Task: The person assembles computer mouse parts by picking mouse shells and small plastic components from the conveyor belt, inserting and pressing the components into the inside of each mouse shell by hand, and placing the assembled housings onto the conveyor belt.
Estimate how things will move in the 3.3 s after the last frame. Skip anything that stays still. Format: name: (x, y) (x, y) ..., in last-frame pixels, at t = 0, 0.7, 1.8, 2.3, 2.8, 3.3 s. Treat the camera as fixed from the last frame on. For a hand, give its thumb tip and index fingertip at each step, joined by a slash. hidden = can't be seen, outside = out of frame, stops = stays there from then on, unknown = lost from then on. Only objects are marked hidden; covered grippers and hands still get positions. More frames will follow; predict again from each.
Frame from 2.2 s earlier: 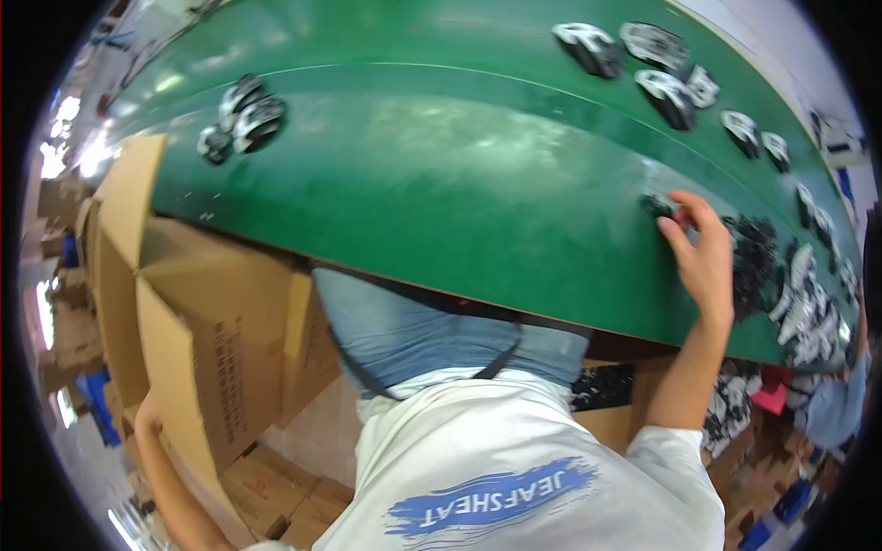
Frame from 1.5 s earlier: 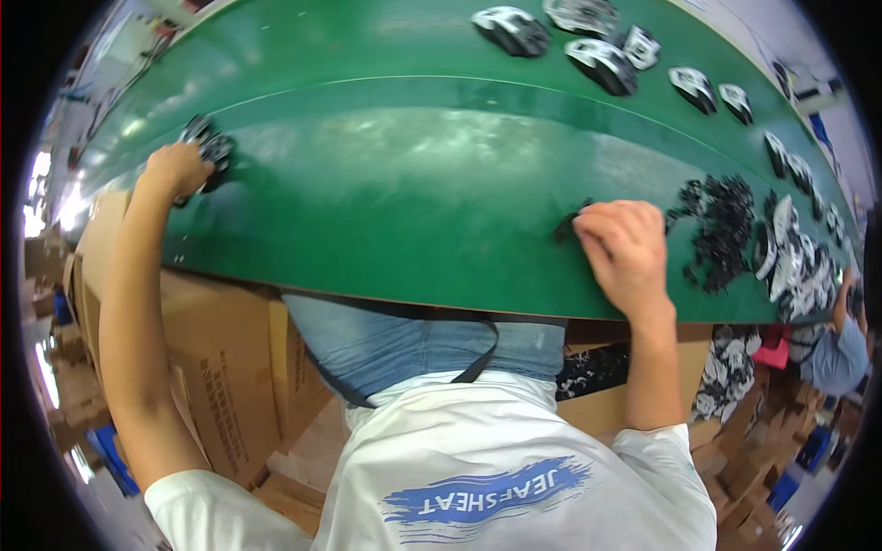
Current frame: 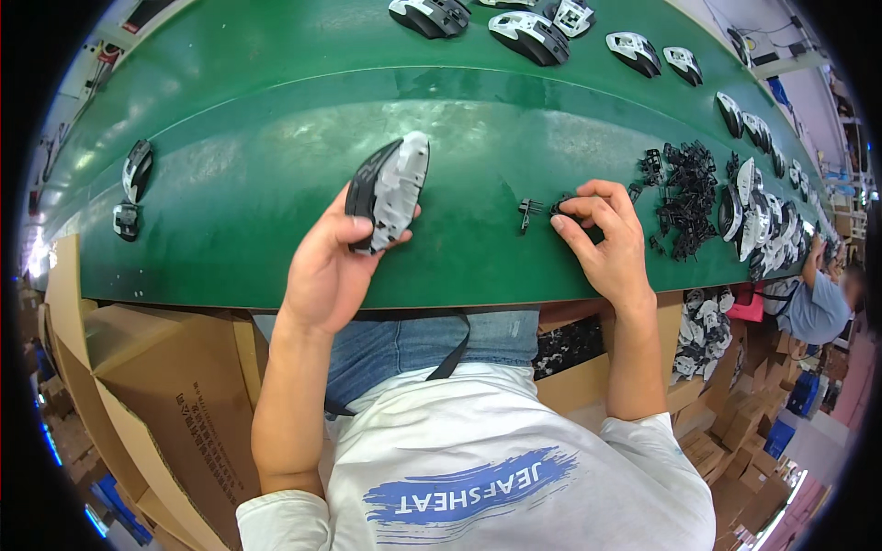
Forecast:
black and white mouse shell: (387, 193) (398, 254) (383, 287) (398, 295) stops
small black plastic insert: (562, 207) (486, 239) (387, 299) (388, 294) (393, 294) (398, 295)
left hand: (359, 219)/(390, 168) (340, 227)/(413, 206) (306, 253)/(376, 207) (337, 263)/(388, 226) (336, 276)/(386, 219) (341, 270)/(398, 219)
right hand: (559, 221)/(571, 207) (501, 264)/(506, 250) (415, 281)/(407, 261) (414, 277)/(400, 266) (420, 289)/(411, 285) (430, 289)/(418, 286)

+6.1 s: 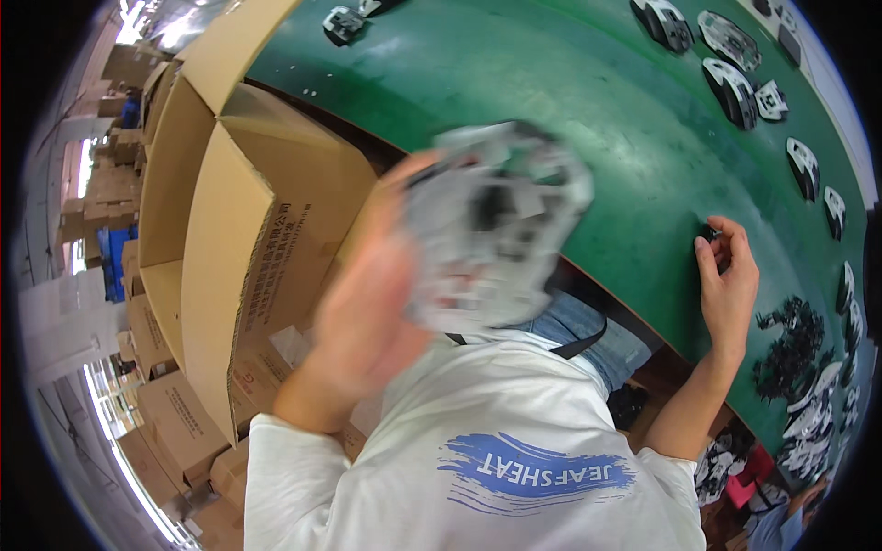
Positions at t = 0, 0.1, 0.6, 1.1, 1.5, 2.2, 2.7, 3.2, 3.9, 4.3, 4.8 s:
black and white mouse shell: (493, 227) (206, 259) hidden hidden hidden hidden hidden hidden hidden hidden hidden
black and white mouse shell: (379, 4) (379, 4) (379, 4) (379, 4) outside (639, 173) (633, 217) (618, 235) (635, 227) (627, 238) (528, 236)
small black plastic insert: (707, 233) (707, 235) (706, 239) (719, 241) (714, 238) (687, 208) (642, 207) (624, 226) (643, 228) (635, 235) (575, 240)
left hand: (367, 201)/(436, 150) (155, 321)/(200, 181) (202, 219)/(212, 212) (544, 65)/(542, 35) (404, 0)/outside (610, 93)/(674, 122) (606, 142)/(666, 162) (597, 165)/(655, 185) (617, 241)/(634, 187) (604, 243)/(622, 197) (531, 253)/(531, 192)
right hand: (705, 243)/(712, 226) (709, 239)/(712, 223) (714, 248)/(715, 234) (722, 245)/(728, 242) (717, 244)/(722, 240) (684, 223)/(696, 219) (645, 221)/(660, 219) (657, 242)/(672, 220) (638, 261)/(688, 198) (630, 256)/(682, 204) (629, 308)/(683, 219)

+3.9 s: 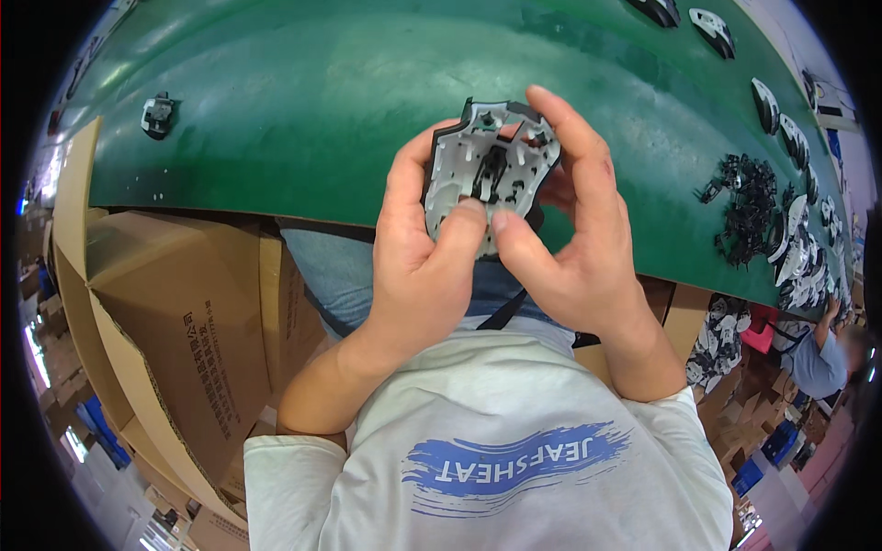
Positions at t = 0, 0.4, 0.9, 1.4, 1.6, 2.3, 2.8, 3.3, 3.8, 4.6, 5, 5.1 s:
black and white mouse shell: (488, 172) (490, 185) (379, 240) (82, 410) (118, 382) hidden hidden hidden hidden hidden hidden hidden
black and white mouse shell: outside outside outside outside outside outside outside (544, 146) (518, 201) (523, 205) (527, 204) (527, 199)
small black plastic insert: (489, 174) (490, 181) (396, 231) hidden hidden hidden hidden hidden hidden hidden hidden hidden
small black plastic insert: hidden hidden hidden (708, 172) (688, 159) (666, 140) (672, 96) (619, 86) (530, 170) (527, 181) (541, 207) (540, 200)
left hand: (469, 201)/(464, 129) (464, 205)/(461, 145) (383, 262)/(358, 196) (94, 403)/(93, 374) (123, 375)/(117, 353) outside outside (474, 67)/(558, 63) (470, 121)/(548, 113) (466, 141)/(530, 111) (478, 145)/(531, 105) (481, 148)/(529, 102)
right hand: (505, 211)/(531, 110) (502, 204)/(531, 119) (522, 265)/(541, 135) (701, 185)/(707, 180) (702, 183)/(703, 175) (680, 163)/(685, 158) (680, 115)/(688, 104) (646, 111)/(659, 96) (586, 175)/(572, 155) (563, 193)/(562, 172) (570, 197)/(586, 190) (567, 196)/(582, 194)

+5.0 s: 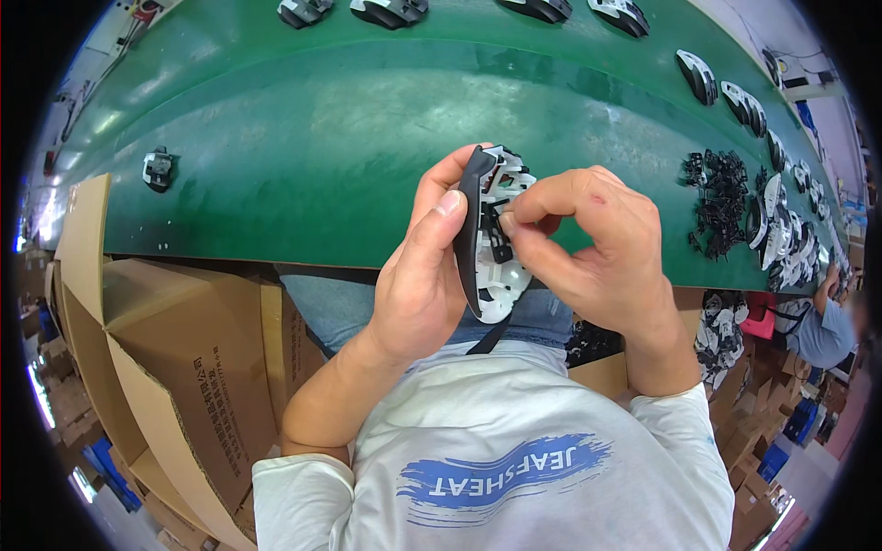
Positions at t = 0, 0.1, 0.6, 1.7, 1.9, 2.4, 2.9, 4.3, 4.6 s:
black and white mouse shell: (493, 234) (493, 230) (480, 242) (485, 221) (485, 219) (306, 337) (98, 442) hidden hidden
black and white mouse shell: (305, 10) (305, 10) (305, 10) (305, 10) (305, 10) (305, 10) (305, 10) outside (394, 108)
small black plastic insert: (498, 236) (497, 230) (479, 236) (481, 222) (482, 223) hidden hidden hidden hidden
small black plastic insert: hidden hidden hidden hidden hidden (710, 171) (676, 161) (605, 164) (588, 172)
small black plastic insert: hidden hidden hidden hidden hidden hidden (665, 160) (633, 143) (633, 143)
left hand: (439, 190)/(484, 147) (441, 193)/(482, 145) (415, 206)/(468, 160) (465, 247)/(463, 190) (470, 244)/(463, 191) (327, 371)/(282, 283) (98, 446)/(88, 432) (215, 26)/outside (332, 118)/(392, 66)
right hand: (524, 224)/(533, 216) (522, 223)/(531, 219) (521, 227)/(530, 182) (499, 244)/(502, 157) (503, 239)/(500, 155) (555, 264)/(550, 170) (682, 174)/(684, 166) (610, 191)/(615, 182) (601, 190)/(605, 180)

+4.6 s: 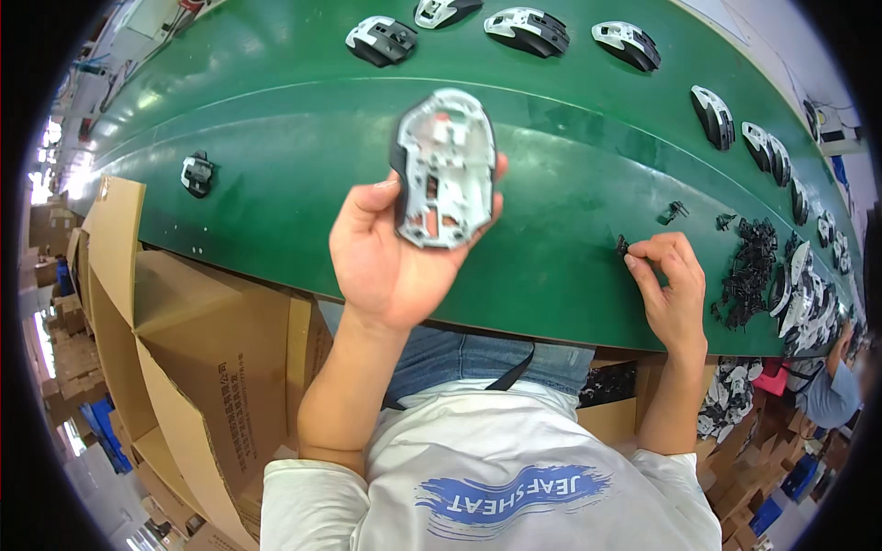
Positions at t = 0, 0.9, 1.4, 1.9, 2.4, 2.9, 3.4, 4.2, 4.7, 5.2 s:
black and white mouse shell: (444, 169) (481, 294) (475, 292) (553, 316) (519, 296) (513, 301) (511, 306) (521, 382) (405, 365) hidden
small black plastic insert: (623, 247) (468, 329) (477, 343) (601, 355) (526, 332) (520, 340) (519, 338) hidden hidden hidden
left hand: (381, 174)/(444, 121) (444, 326)/(467, 248) (453, 346)/(449, 251) (500, 386)/(512, 270) (504, 324)/(505, 274) (498, 329)/(496, 283) (499, 338)/(497, 287) (511, 392)/(477, 400) (378, 380)/(337, 346) (97, 436)/(87, 425)
right hand: (633, 258)/(639, 250) (498, 321)/(512, 313) (514, 323)/(531, 290) (593, 302)/(577, 264) (534, 335)/(551, 248) (536, 322)/(557, 256) (523, 336)/(537, 248) (531, 377)/(545, 363) (558, 340)/(565, 275) (667, 206)/(676, 198)

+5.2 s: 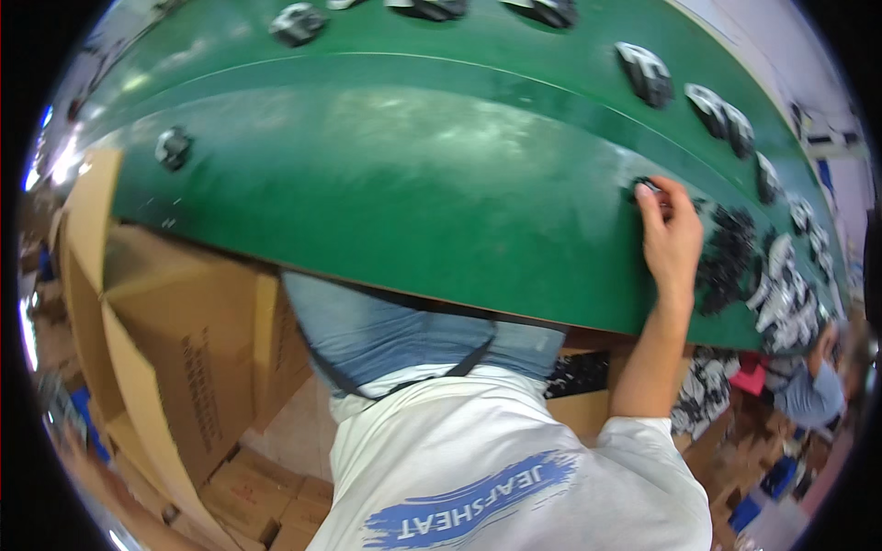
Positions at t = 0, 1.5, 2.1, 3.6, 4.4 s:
black and white mouse shell: (298, 23) (296, 35) (334, 20) (501, 297) (464, 288)
small black plastic insert: (644, 187) (569, 275) (498, 287) (545, 248) (470, 280)
left hand: (69, 409)/(60, 399) (297, 55)/(302, 18) (340, 29)/(326, 10) (476, 236)/(528, 219) (394, 248)/(486, 201)
right hand: (643, 193)/(653, 186) (576, 285)/(583, 280) (507, 290)/(511, 281) (564, 256)/(578, 243) (487, 278)/(500, 283)

